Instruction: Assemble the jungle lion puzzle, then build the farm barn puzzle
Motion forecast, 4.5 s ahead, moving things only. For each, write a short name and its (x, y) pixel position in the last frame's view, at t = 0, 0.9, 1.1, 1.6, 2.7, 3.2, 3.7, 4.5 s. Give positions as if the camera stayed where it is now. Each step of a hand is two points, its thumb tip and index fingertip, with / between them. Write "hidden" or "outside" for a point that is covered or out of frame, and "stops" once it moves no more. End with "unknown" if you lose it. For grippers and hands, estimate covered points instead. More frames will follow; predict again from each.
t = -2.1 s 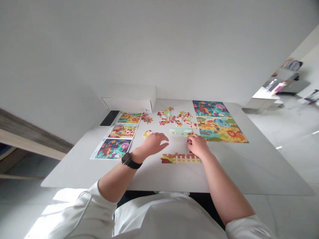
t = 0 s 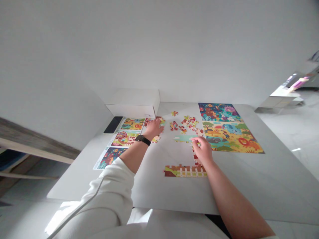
pale green sky puzzle piece: hidden (164, 123) (164, 123) (169, 120) (175, 134) (176, 136) (172, 133) (174, 138)
left hand: (162, 127)/(161, 122) (161, 125)/(159, 120) (160, 125)/(160, 122) (168, 126)/(163, 126) (173, 135)/(171, 131) (174, 141)/(174, 134) (169, 137)/(170, 132) (168, 141)/(172, 139)
right hand: (194, 140)/(191, 142) (193, 140)/(190, 141) (193, 141)/(190, 142) (193, 141)/(190, 139) (177, 135)/(178, 133) (179, 135)/(180, 133) (201, 129)/(198, 127) (202, 132)/(198, 127)

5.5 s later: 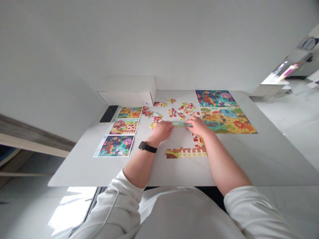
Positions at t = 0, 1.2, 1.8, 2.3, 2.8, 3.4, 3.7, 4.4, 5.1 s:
left hand: (171, 130)/(175, 129) (156, 119)/(157, 115) (153, 126)/(148, 125) (161, 126)/(158, 124) (160, 125)/(159, 120) (159, 123)/(155, 118) (164, 124)/(163, 119) (159, 123)/(158, 117) (158, 122)/(155, 115)
right hand: (187, 127)/(183, 124) (192, 121)/(189, 121) (191, 123)/(188, 122) (191, 123)/(188, 122) (191, 123)/(188, 122) (191, 123)/(188, 123) (191, 123)/(188, 123) (171, 113)/(169, 113) (169, 111)/(168, 110)

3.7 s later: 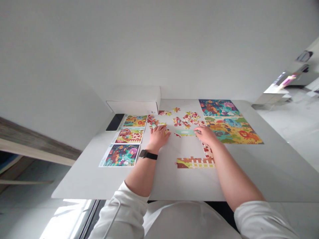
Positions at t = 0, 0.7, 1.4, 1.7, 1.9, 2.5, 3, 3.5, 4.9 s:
pink pig puzzle piece: (168, 114) (168, 114) (173, 116) stops
red patterned puzzle piece: hidden hidden hidden hidden (156, 121) (146, 119) (149, 123) hidden hidden
left hand: (169, 132)/(168, 128) (164, 132)/(163, 126) (163, 130)/(160, 123) (163, 131)/(160, 124) (158, 130)/(160, 121) (145, 126)/(141, 118) (150, 123)/(148, 119) (168, 134)/(171, 126) (166, 131)/(167, 125)
right hand: (196, 132)/(193, 131) (176, 122)/(174, 121) (174, 120)/(172, 118) (179, 120)/(175, 119) (191, 118)/(188, 116) (196, 122)/(193, 121) (192, 123)/(186, 121) (186, 130)/(183, 126) (173, 122)/(174, 121)

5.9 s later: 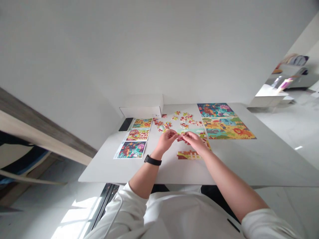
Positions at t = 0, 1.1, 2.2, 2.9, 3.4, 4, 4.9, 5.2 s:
pink pig puzzle piece: (180, 136) (181, 140) (174, 156) (174, 156) (174, 155) (175, 155) (174, 152) (174, 152)
left hand: (179, 135)/(176, 135) (182, 147)/(179, 138) (174, 160)/(178, 156) (173, 159)/(178, 156) (175, 155)/(177, 156) (177, 157)/(180, 155) (174, 142)/(175, 141) (161, 131)/(161, 126)
right hand: (182, 136)/(183, 139) (183, 139)/(183, 141) (183, 140)/(182, 141) (184, 141)/(182, 142) (184, 142)/(182, 142) (199, 152)/(195, 145) (202, 144)/(199, 139) (208, 134)/(205, 133)

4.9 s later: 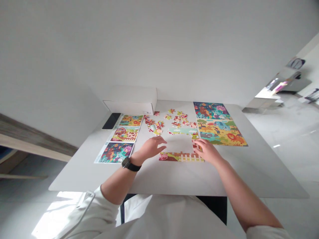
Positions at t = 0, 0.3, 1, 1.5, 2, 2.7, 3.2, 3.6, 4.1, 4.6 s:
brown and pink corner puzzle piece: (157, 114) (157, 114) (157, 114) hidden hidden (165, 123) (169, 141) (170, 144) (170, 144) (168, 145)
left hand: (165, 146)/(167, 144) (152, 132)/(152, 126) (157, 125)/(159, 120) (160, 117)/(161, 115) (162, 116)/(163, 113) (163, 122)/(161, 123) (166, 142)/(165, 140) (167, 143)/(167, 141) (169, 151)/(169, 141) (167, 150)/(170, 143)
right hand: (194, 149)/(191, 143) (201, 139)/(199, 137) (202, 138)/(200, 137) (202, 138)/(200, 136) (202, 137)/(199, 137) (202, 137)/(200, 134) (174, 141)/(174, 138) (173, 144)/(174, 145) stops

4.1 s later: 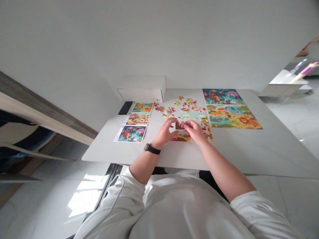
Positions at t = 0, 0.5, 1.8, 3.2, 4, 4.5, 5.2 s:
brown and pink corner puzzle piece: (179, 125) (177, 126) (165, 137) stops
yellow-green puzzle piece: (170, 116) (170, 116) (170, 116) (170, 116) (170, 116) (169, 119) (170, 124)
left hand: (178, 131)/(178, 122) (176, 129)/(179, 123) (165, 140)/(169, 136) (160, 113)/(164, 109) (162, 120)/(169, 118) (165, 119)/(170, 117) (169, 124)/(169, 122)
right hand: (183, 125)/(184, 126) (182, 126)/(182, 126) (180, 134)/(177, 134) (180, 133)/(178, 135) (183, 131)/(181, 133) (184, 116)/(182, 117) (182, 123)/(179, 123)

